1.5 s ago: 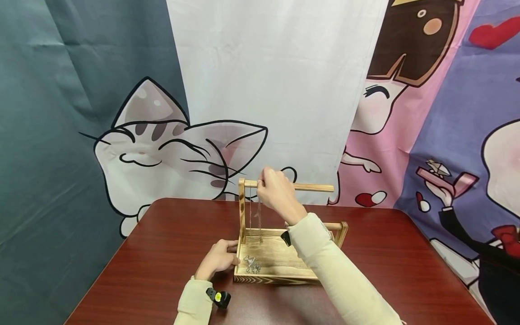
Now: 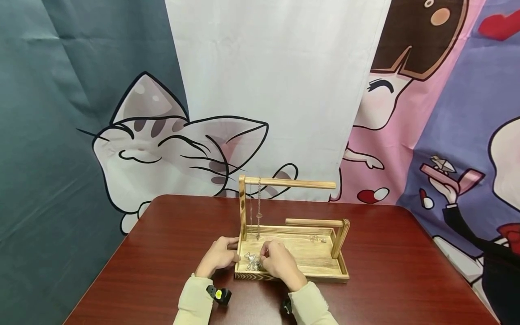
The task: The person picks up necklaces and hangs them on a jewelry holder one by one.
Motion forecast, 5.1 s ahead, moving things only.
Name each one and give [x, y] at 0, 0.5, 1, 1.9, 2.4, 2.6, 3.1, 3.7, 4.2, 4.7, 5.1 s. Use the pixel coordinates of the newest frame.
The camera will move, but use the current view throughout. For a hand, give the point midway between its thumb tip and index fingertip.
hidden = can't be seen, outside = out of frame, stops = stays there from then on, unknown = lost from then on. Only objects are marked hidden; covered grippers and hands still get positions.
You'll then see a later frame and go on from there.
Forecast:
silver link necklace: [253, 263] [252, 261] [253, 262] [256, 261] [257, 262] [257, 263] [258, 264] [258, 259] [263, 257] [266, 245] [268, 230]
right hand: [262, 260] [257, 265] [266, 269] [267, 259] [271, 269] [274, 268] [275, 269] [266, 252] [266, 235] [266, 218] [267, 204]

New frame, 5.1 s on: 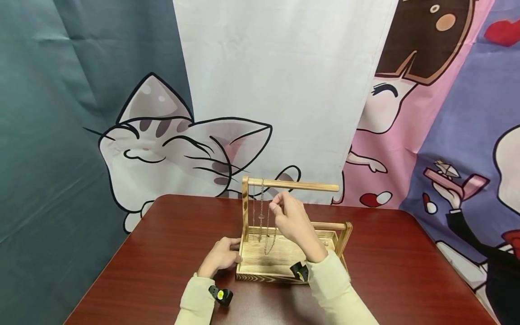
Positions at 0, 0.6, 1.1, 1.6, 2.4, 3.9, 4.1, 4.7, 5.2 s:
silver link necklace: [271, 231] [272, 216] [277, 214] [285, 214] [312, 213] [330, 207] [326, 207] [306, 207] [292, 205]
right hand: [270, 205] [272, 187] [277, 184] [291, 185] [320, 185] [341, 177] [337, 177] [314, 177] [295, 176]

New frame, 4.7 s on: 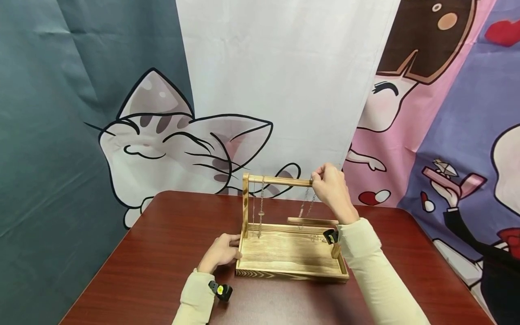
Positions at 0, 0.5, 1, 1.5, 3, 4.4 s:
silver link necklace: [306, 204] [292, 203] [277, 204] [267, 204] stops
right hand: [315, 175] [295, 173] [282, 174] [274, 175] [298, 208] [316, 243]

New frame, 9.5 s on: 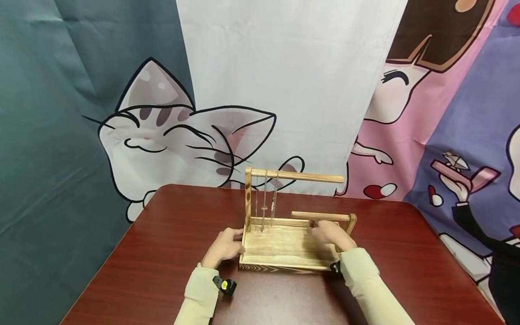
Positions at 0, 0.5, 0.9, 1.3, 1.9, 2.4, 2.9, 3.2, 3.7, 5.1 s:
short gold pendant necklace: hidden [308, 241] [302, 246] [296, 245] [297, 245] [290, 242] [284, 240] [283, 236] [283, 225] [294, 199]
right hand: [311, 231] [309, 237] [303, 239] [300, 238] [300, 237] [295, 237] [290, 231] [283, 222] [288, 210] [296, 181]

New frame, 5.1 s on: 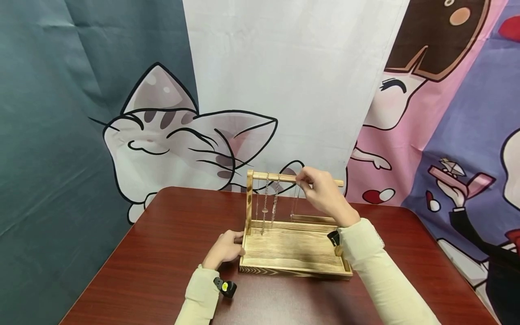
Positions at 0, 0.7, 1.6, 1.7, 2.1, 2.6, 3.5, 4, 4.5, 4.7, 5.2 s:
short gold pendant necklace: [295, 201] [313, 202] [341, 199] [341, 199] [338, 195] [335, 194] [323, 192] [305, 192] [293, 194] stops
right hand: [297, 183] [317, 182] [349, 179] [350, 179] [349, 176] [341, 174] [329, 171] [312, 171] [298, 171] [294, 172] [293, 173]

